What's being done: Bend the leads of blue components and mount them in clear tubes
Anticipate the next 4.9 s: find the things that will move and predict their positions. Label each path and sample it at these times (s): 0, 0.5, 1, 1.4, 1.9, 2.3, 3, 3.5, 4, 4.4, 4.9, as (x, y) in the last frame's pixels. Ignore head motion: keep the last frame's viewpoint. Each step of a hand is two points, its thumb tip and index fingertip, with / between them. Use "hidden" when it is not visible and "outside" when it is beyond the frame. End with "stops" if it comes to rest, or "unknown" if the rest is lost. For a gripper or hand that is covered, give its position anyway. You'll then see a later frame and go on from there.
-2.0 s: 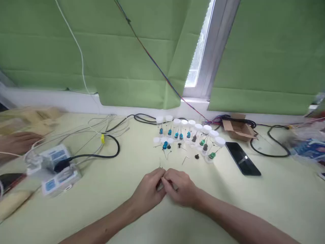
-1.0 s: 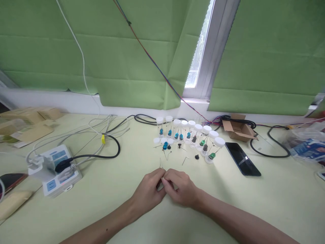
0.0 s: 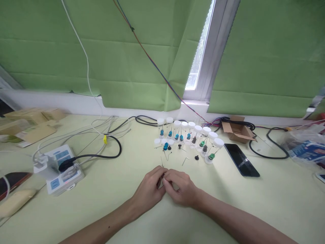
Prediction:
left hand: (164, 182)/(170, 180) (163, 182)/(170, 185) (160, 184)/(165, 189) (161, 184)/(166, 188) (161, 183)/(163, 188) (162, 183)/(164, 188) (162, 185)/(169, 187) (161, 185)/(168, 188) stops
right hand: (166, 183)/(166, 189) (166, 184)/(159, 184) (165, 185)/(159, 188) (164, 185)/(162, 189) (164, 185)/(163, 189) (167, 184)/(161, 187) (161, 190)/(159, 187) (161, 187)/(162, 188) (164, 183)/(161, 188) (166, 180)/(161, 184) (166, 180)/(163, 185)

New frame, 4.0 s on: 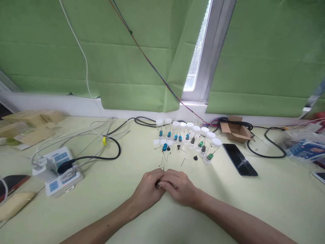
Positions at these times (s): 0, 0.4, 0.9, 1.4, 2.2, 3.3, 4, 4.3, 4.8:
right hand: (163, 183)/(160, 189) (165, 181)/(160, 185) (165, 180)/(163, 186) (166, 180)/(163, 186) (164, 183)/(160, 188) (163, 183)/(159, 182) (164, 177)/(162, 183) (165, 178)/(163, 185) (165, 174)/(163, 182)

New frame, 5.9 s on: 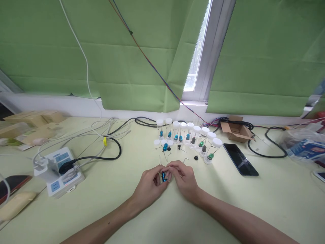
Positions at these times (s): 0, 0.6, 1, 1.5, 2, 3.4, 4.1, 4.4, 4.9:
right hand: (171, 168)/(167, 169) (169, 169)/(165, 171) (171, 169)/(165, 171) (171, 171)/(163, 172) (170, 173)/(162, 173) (167, 174)/(163, 174) (165, 177)/(163, 180) (163, 179)/(163, 182) (163, 180)/(162, 182)

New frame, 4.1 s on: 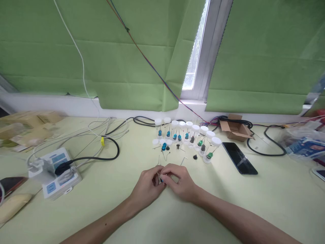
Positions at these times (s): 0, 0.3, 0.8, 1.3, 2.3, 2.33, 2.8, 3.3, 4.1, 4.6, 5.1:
left hand: (166, 179)/(167, 179) (165, 179)/(166, 180) (164, 180)/(167, 180) (163, 181)/(168, 180) (162, 181)/(168, 180) (162, 181)/(168, 180) (164, 181)/(169, 179) (164, 182)/(169, 181) (163, 182)/(166, 185) stops

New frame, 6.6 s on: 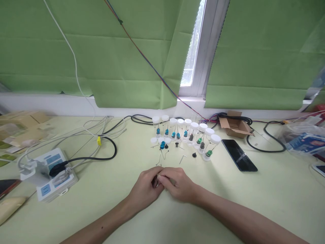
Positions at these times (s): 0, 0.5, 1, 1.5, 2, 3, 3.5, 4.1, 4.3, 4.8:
right hand: (162, 178)/(157, 187) (162, 178)/(157, 187) (161, 178)/(158, 187) (160, 180)/(158, 188) (160, 180)/(158, 188) (160, 181)/(159, 188) (160, 181)/(158, 188) (160, 181)/(158, 189) (160, 181)/(158, 188) (164, 175)/(156, 178)

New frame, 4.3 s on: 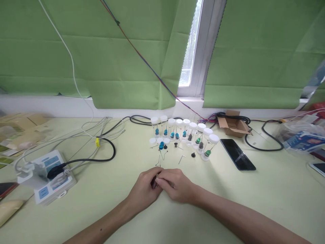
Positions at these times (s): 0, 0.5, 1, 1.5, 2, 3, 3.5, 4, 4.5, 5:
blue component with wire leads: (155, 182) (157, 180) (155, 181) (154, 179) (154, 178) (158, 173) (158, 176) stops
left hand: (161, 181)/(166, 181) (161, 182)/(163, 187) (159, 183)/(164, 188) (160, 181)/(162, 184) (160, 179)/(164, 180) (163, 177)/(165, 172) (162, 179)/(164, 179) (162, 179)/(164, 179) (163, 178)/(165, 179) (161, 180)/(162, 182)
right hand: (159, 181)/(157, 189) (164, 176)/(156, 179) (161, 179)/(157, 184) (162, 174)/(156, 184) (162, 171)/(157, 179) (167, 164)/(166, 169) (164, 167)/(163, 173) (164, 167)/(163, 172) (164, 171)/(162, 176) (164, 170)/(164, 175)

